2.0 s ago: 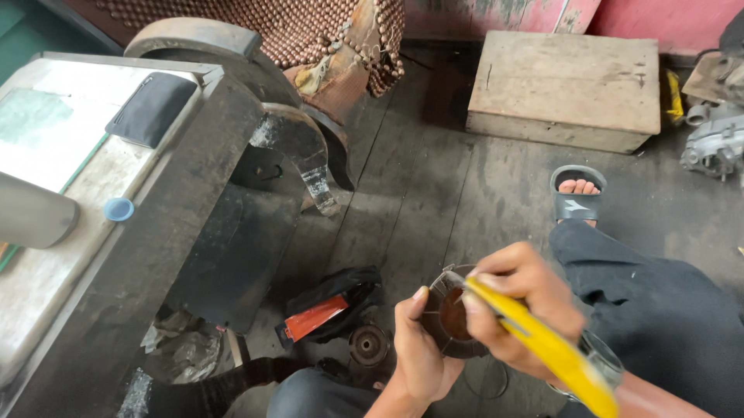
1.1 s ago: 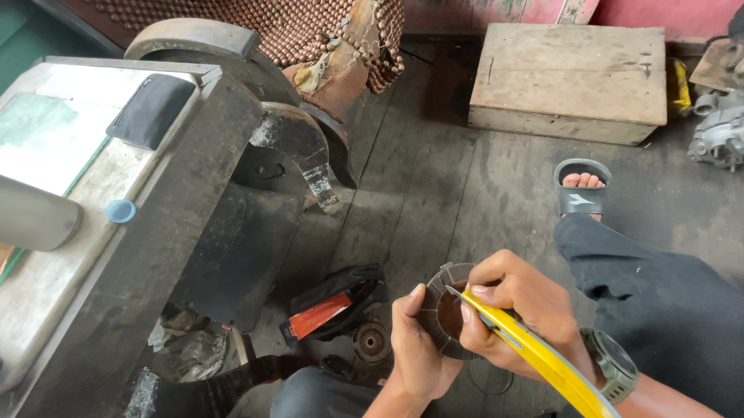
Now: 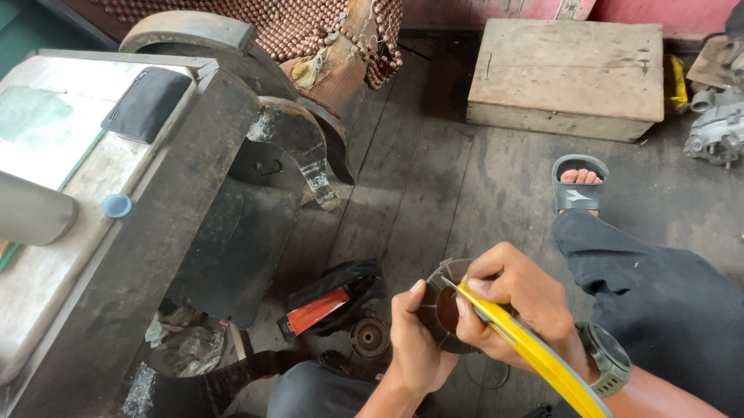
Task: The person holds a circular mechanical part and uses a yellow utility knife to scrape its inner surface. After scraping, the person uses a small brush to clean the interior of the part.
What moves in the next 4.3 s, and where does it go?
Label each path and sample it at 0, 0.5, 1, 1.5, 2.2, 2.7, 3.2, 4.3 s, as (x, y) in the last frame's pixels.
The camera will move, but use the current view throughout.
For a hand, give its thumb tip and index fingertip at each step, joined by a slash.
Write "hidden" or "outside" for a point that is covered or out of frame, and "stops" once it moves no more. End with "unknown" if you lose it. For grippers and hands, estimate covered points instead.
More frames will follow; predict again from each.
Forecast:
left hand: (420, 282)/(467, 293) (420, 282)/(469, 290) (421, 283)/(473, 286) (415, 282)/(474, 280) (418, 281)/(463, 286) (419, 283)/(462, 291) (418, 284)/(456, 298) (422, 284)/(467, 291)
right hand: (459, 292)/(474, 297) (461, 294)/(476, 299) (460, 292)/(477, 298) (467, 298)/(488, 293) (462, 290)/(480, 293) (462, 294)/(481, 297) (463, 299)/(483, 302) (460, 290)/(474, 292)

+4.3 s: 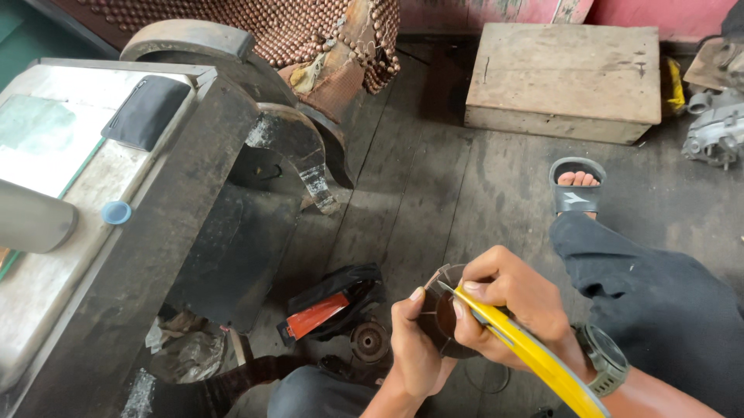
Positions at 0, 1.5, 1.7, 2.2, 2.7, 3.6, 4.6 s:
grooved metal ring part: (455, 311) (453, 306) (453, 305) (452, 305) (452, 306) (454, 306) (474, 297)
yellow utility knife: (530, 348) (536, 348) (534, 349) (530, 350) (530, 352) (528, 345) (576, 276)
left hand: (419, 290)/(464, 296) (415, 274)/(471, 283) (415, 273)/(468, 286) (415, 276)/(469, 282) (417, 276)/(462, 293) (420, 275)/(467, 287) (433, 272)/(469, 247)
right hand: (455, 296)/(468, 297) (459, 295)/(479, 299) (458, 296)/(478, 301) (459, 296)/(474, 303) (459, 300)/(476, 303) (458, 295)/(478, 300) (515, 237)/(520, 236)

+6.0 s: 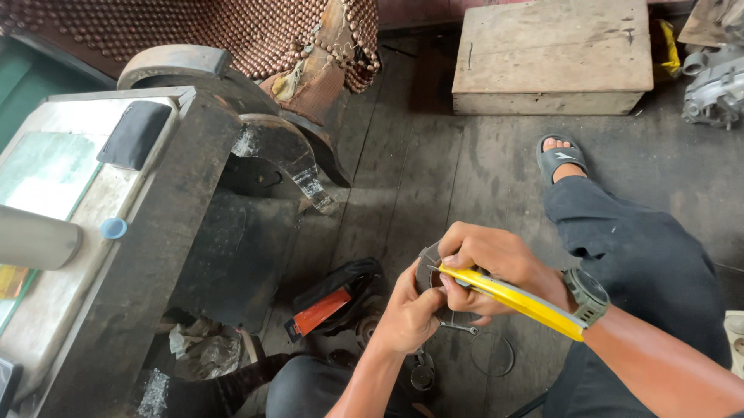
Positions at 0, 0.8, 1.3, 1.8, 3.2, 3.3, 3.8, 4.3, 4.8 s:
grooved metal ring part: (448, 282) (448, 286) (448, 287) (448, 289) (453, 298) (452, 299) (450, 306) (451, 309) (461, 298)
yellow utility knife: (511, 297) (514, 299) (516, 298) (509, 298) (515, 314) (521, 322) (514, 335) (509, 334) (544, 290)
left hand: (448, 289)/(447, 280) (445, 293)/(447, 286) (444, 294)/(440, 292) (449, 290)/(447, 290) (453, 299)/(453, 296) (450, 303)/(449, 298) (448, 309)/(448, 304) (454, 313)/(459, 304) (454, 294)/(462, 240)
right hand: (443, 275)/(459, 269) (445, 275)/(465, 271) (444, 279)/(464, 272) (441, 274)/(461, 269) (440, 286)/(462, 281) (442, 289)/(467, 287) (432, 300)/(457, 298) (430, 298)/(450, 298) (468, 268)/(478, 255)

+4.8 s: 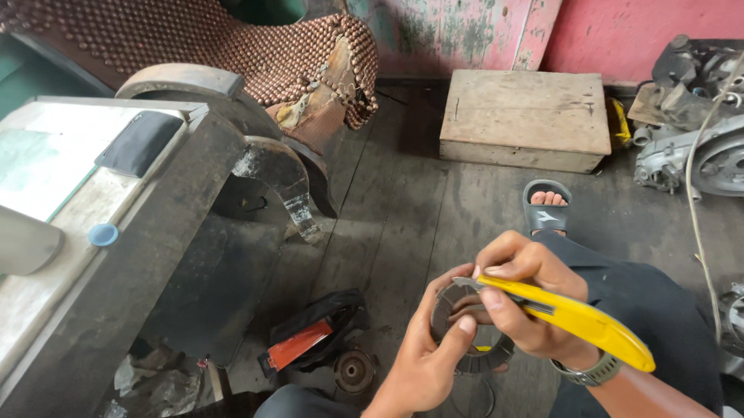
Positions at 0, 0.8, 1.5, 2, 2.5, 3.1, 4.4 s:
grooved metal ring part: (474, 323) (469, 313) (464, 311) (459, 305) (454, 304) (449, 307) (436, 305)
yellow utility knife: (561, 312) (550, 301) (542, 296) (537, 292) (550, 284) (543, 288) (533, 304)
left hand: (472, 317)/(472, 268) (427, 280)/(487, 274) (417, 276)/(471, 257) (405, 275)/(457, 252) (406, 275)/(452, 249) (407, 278)/(460, 255) (390, 273)/(455, 257)
right hand: (489, 290)/(497, 279) (482, 267)/(501, 263) (478, 262)/(501, 255) (479, 262)/(493, 246) (480, 268)/(492, 254) (473, 276)/(486, 262) (463, 281)/(481, 275)

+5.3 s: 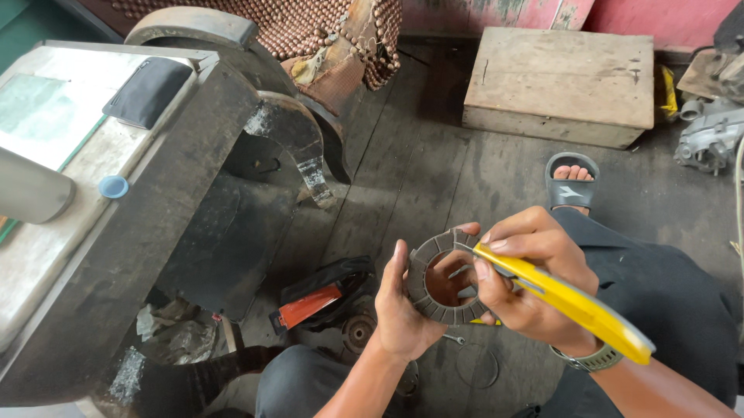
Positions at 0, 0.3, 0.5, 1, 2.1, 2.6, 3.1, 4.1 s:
yellow utility knife: (559, 295) (544, 303) (536, 306) (525, 324) (505, 331) (505, 332) (511, 340) (518, 343)
left hand: (403, 238)/(478, 229) (405, 242)/(481, 256) (405, 243)/(474, 229) (407, 246)/(478, 235) (412, 252)/(477, 238) stops
right hand: (484, 257)/(504, 252) (466, 264)/(479, 258) (460, 268)/(473, 264) (451, 279)/(467, 277) (448, 288)/(471, 288) (451, 279)/(474, 290) (451, 288)/(475, 292) (455, 286)/(475, 295)

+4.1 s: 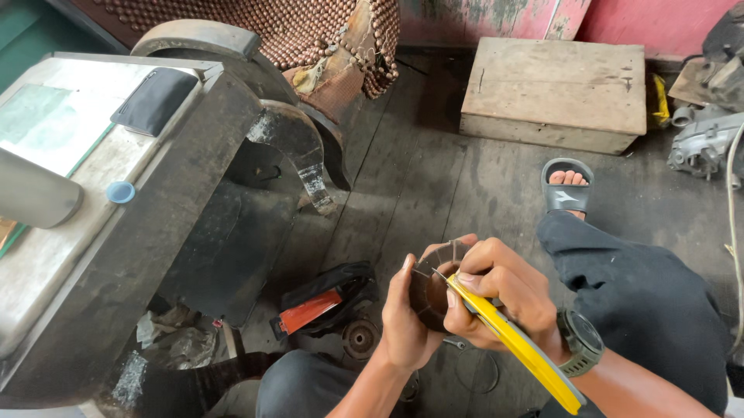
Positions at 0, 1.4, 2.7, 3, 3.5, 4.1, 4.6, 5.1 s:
yellow utility knife: (513, 338) (520, 333) (507, 324) (516, 337) (525, 328) (529, 326) (518, 336) (516, 329)
left hand: (411, 256)/(473, 242) (407, 256)/(469, 243) (417, 258)/(465, 256) (412, 257)/(473, 246) (413, 257)/(474, 247) (414, 255)/(476, 247) (412, 258)/(477, 249) (417, 261)/(472, 261)
right hand: (452, 284)/(472, 293) (455, 286)/(474, 288) (451, 273)/(467, 278) (453, 283)/(474, 288) (454, 283)/(471, 282) (454, 282)/(473, 280) (450, 286)/(473, 291) (452, 277)/(473, 284)

